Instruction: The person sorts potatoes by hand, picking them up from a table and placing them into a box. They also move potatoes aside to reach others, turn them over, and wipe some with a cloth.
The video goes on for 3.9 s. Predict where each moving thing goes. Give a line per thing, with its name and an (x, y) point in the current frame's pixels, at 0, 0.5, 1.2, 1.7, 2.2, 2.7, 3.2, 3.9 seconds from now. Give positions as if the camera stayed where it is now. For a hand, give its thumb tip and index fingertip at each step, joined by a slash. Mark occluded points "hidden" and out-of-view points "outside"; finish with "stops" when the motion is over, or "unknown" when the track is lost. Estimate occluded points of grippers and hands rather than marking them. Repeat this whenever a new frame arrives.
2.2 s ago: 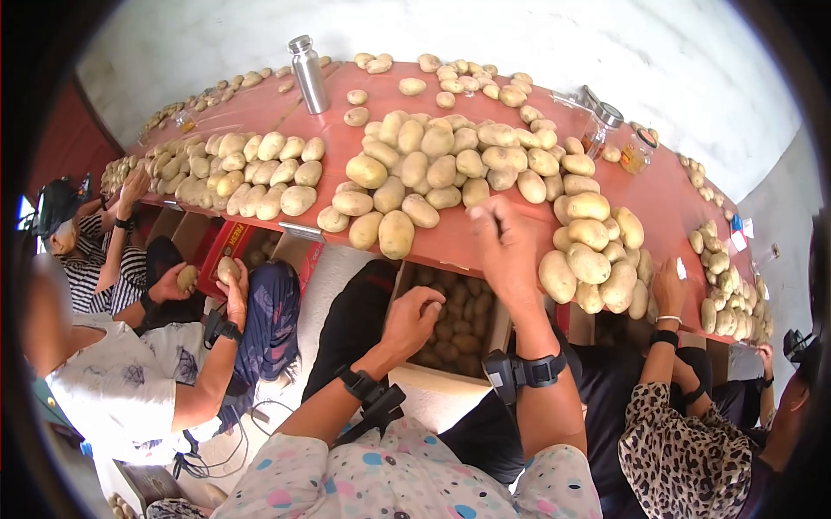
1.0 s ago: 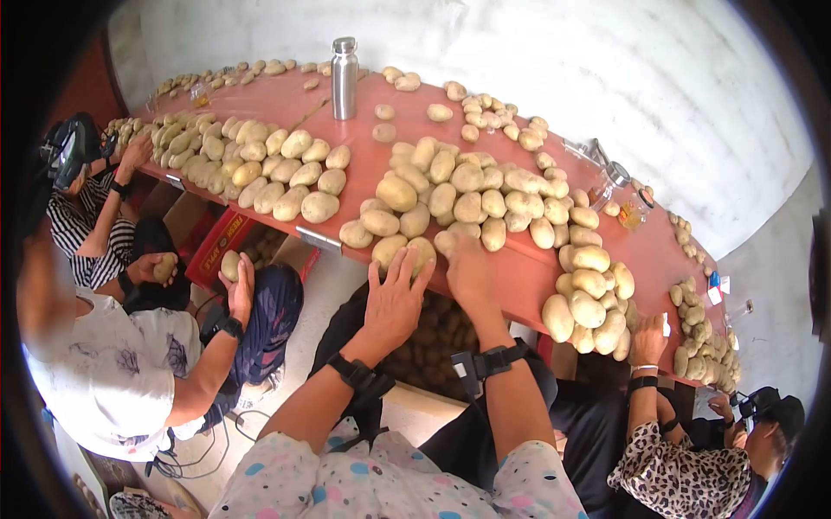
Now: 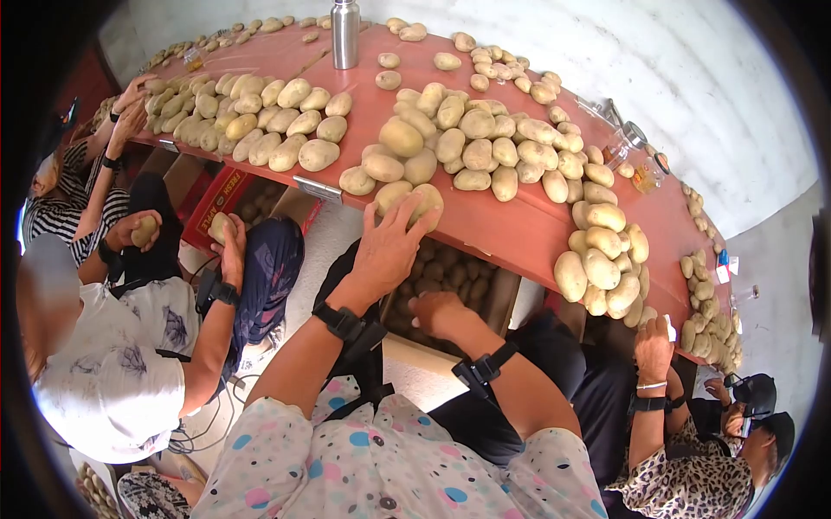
large yellowish potato: (426, 205) (427, 204) (447, 284) hidden hidden hidden hidden hidden
oval yellow-tan potato: (392, 197) (392, 197) (392, 197) (392, 197) (392, 197) (399, 196) (403, 207) (423, 240)
left hand: (414, 245)/(435, 211) (421, 243)/(441, 209) (449, 286)/(438, 267) (450, 289)/(444, 286) (450, 296)/(451, 284) (412, 229)/(419, 192) (411, 231)/(422, 199) (430, 239)/(431, 229)
right hand: (418, 320)/(422, 308) (434, 298)/(443, 294) (596, 210)/(581, 206) (584, 209)/(571, 206) (549, 201)/(535, 202) unknown

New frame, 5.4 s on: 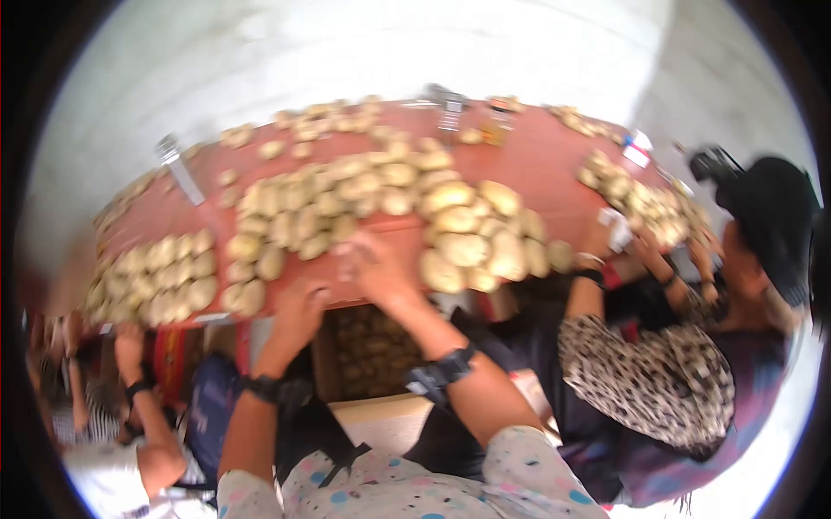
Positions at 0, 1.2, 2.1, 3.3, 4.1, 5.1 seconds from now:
long blemished potato: (353, 189) (353, 189) (353, 189) (353, 189) (345, 185) (359, 241)
left hand: (324, 293)/(322, 290) (331, 325)/(311, 295) (324, 310)/(316, 290) (323, 314)/(307, 284) stops
right hand: (347, 249)/(337, 250) (335, 255)/(326, 266) (344, 257)/(338, 268) (308, 281)/(309, 284) (331, 182)/(335, 154) (397, 244)/(410, 239)

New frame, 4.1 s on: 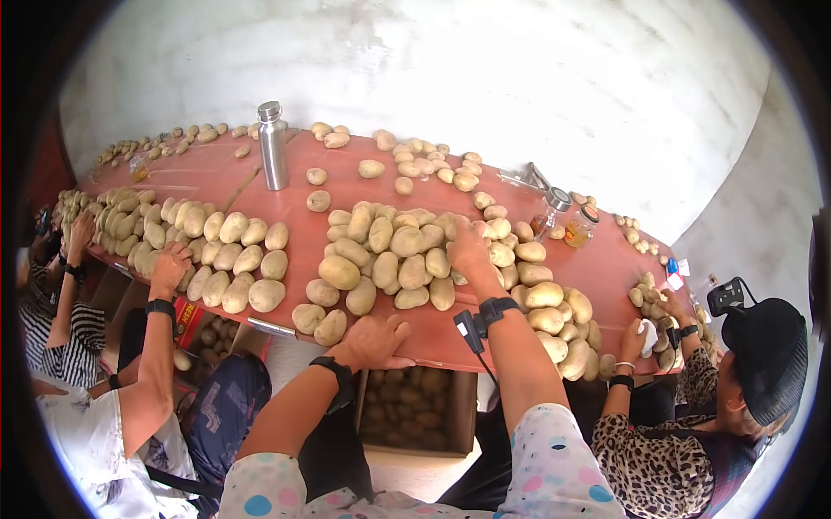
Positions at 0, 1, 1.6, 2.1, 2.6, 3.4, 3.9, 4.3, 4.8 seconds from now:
small pale potato: hidden (513, 331) (439, 378) hidden hidden hidden hidden hidden hidden
long blemished potato: (461, 249) (472, 313) (472, 313) (472, 313) (468, 307) (427, 413) hidden hidden hidden
right hand: (451, 242)/(460, 215) (499, 324)/(508, 322) (455, 386)/(444, 386) (441, 373)/(439, 368) (461, 324)/(472, 292) (443, 397)/(423, 396) (422, 397)/(415, 393) (422, 382)/(413, 379) (490, 290)/(504, 265)

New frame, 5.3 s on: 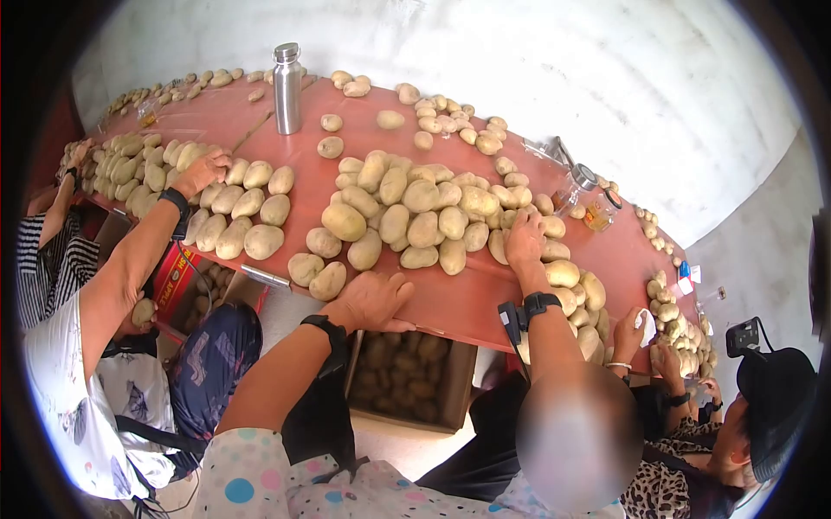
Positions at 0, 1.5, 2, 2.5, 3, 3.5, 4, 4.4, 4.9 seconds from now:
pale oval potato: (500, 245) (500, 245) (500, 245) (500, 245) (489, 258) (413, 352) hidden hidden hidden
small tan potato: (518, 219) (425, 349) hidden hidden hidden hidden hidden hidden hidden
right hand: (507, 233)/(522, 212) (414, 358)/(409, 355) (391, 339)/(382, 330) (401, 296)/(396, 289) (473, 267)/(490, 242) (434, 335)/(417, 329) (422, 362)/(415, 360) (417, 317)/(408, 315) (475, 221)/(488, 194)

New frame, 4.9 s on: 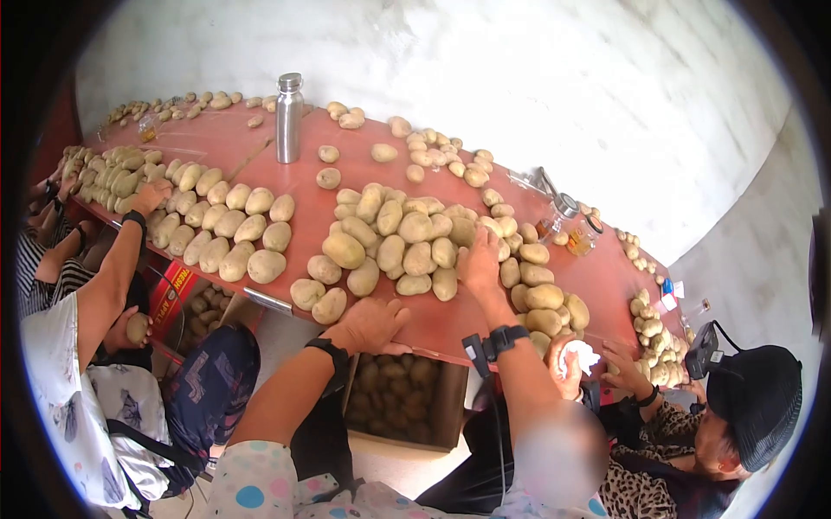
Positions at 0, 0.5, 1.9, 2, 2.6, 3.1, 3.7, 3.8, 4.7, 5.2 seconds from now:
plump tan potato: hidden hidden (438, 300) (438, 300) (438, 300) (438, 300) (438, 300) (438, 300) (439, 324) (420, 376)
right hand: (465, 250)/(477, 225) (464, 258)/(479, 233) (433, 364)/(432, 358) (419, 375)/(419, 365) (390, 380)/(391, 371) (421, 347)/(424, 317) (402, 364)/(404, 346) (416, 345)/(417, 326) (433, 334)/(449, 323) (419, 387)/(428, 371)

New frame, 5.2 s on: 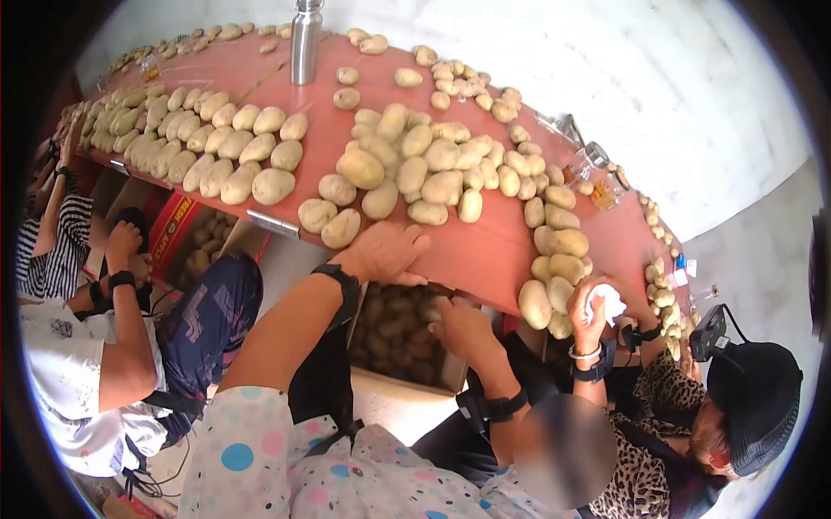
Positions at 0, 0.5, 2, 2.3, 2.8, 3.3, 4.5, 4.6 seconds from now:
slender tan potato: (427, 213) (427, 213) (427, 213) (440, 227) (463, 253) hidden hidden hidden
oval beige potato: (441, 187) (441, 187) (444, 185) (450, 185) (444, 236) (436, 224) (416, 295) hidden
left hand: (420, 281)/(414, 247) (419, 281)/(414, 247) (419, 276)/(423, 238) (424, 283)/(428, 233) (421, 279)/(418, 246) (422, 278)/(423, 237) (418, 278)/(412, 245) (419, 278)/(413, 244)
right hand: (433, 324)/(443, 307) (460, 213)/(482, 186) (419, 211)/(442, 182) (417, 204)/(435, 177) (452, 263)/(462, 238) (434, 258)/(429, 224) (433, 310)/(415, 312) (424, 315)/(407, 316)

